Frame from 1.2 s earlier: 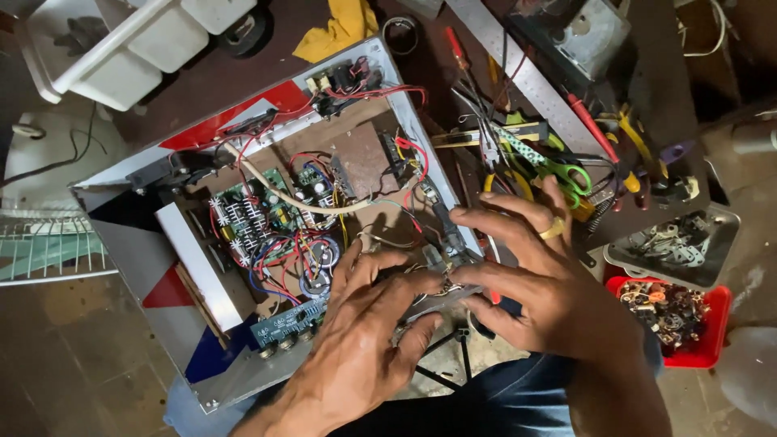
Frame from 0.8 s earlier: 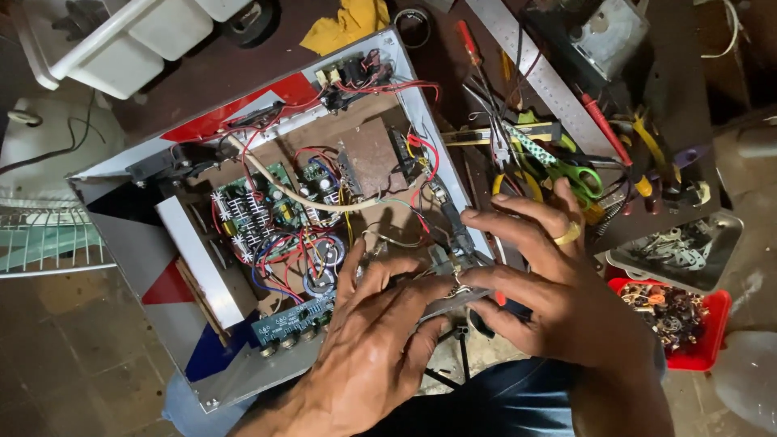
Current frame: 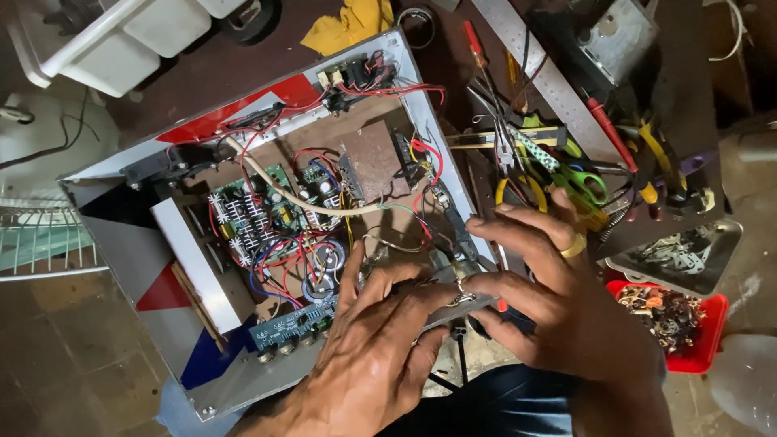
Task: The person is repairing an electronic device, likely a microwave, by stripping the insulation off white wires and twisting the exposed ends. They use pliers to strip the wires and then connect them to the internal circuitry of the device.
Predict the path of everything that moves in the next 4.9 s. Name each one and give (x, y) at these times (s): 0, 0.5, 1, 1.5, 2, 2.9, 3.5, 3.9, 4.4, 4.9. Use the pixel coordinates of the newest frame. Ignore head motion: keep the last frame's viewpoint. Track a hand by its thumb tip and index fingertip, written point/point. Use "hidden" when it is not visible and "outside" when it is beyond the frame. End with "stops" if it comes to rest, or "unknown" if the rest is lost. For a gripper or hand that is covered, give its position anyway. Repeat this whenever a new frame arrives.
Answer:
small white push switch with wires: (463, 296) (468, 297) (484, 329) (487, 338) (488, 335) (484, 335) (481, 333) (481, 334) (483, 334) (479, 326)
left hand: (444, 331)/(453, 288) (439, 341)/(451, 306) (444, 354)/(459, 321) (457, 371)/(475, 343) (458, 372)/(468, 337) (453, 369)/(465, 331) (453, 368)/(464, 330) (451, 365)/(463, 329) (447, 361)/(458, 325) (440, 361)/(454, 321)
right hand: (472, 308)/(475, 294) (495, 335)/(486, 290) (508, 341)/(498, 320) (503, 339)/(494, 316) (501, 340)/(494, 318) (501, 335)/(488, 321) (496, 332)/(482, 323) (499, 334)/(482, 327) (594, 298)/(598, 267) (641, 256)/(639, 234)

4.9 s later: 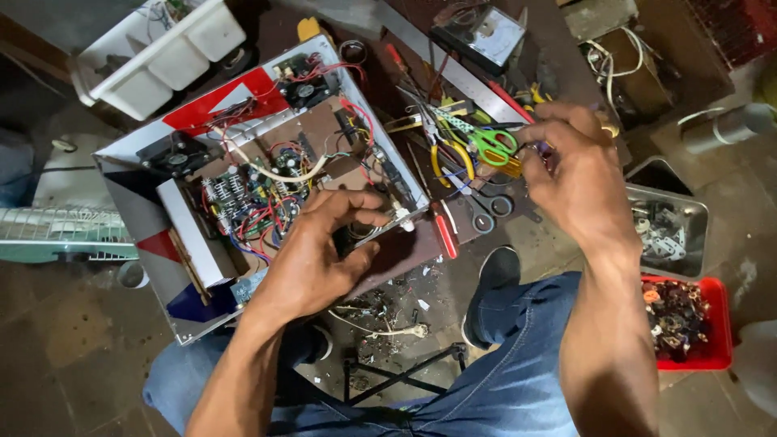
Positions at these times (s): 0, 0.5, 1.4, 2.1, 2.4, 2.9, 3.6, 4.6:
small white push switch with wires: (402, 217) (392, 208) (381, 176) (383, 173) (386, 177) (393, 186) (402, 204) (382, 207)
left hand: (375, 252)/(381, 215) (374, 253)/(377, 202) (357, 212)/(363, 175) (359, 195)/(367, 177) (361, 209)/(368, 177) (367, 211)/(376, 185) (380, 240)/(377, 211) (369, 249)/(363, 206)
right hand: (527, 157)/(520, 140) (479, 152)/(477, 147) (449, 126)/(435, 131) (449, 119)/(433, 122) (444, 116)/(433, 123) (507, 92)/(484, 91) (655, 86)/(660, 66) outside

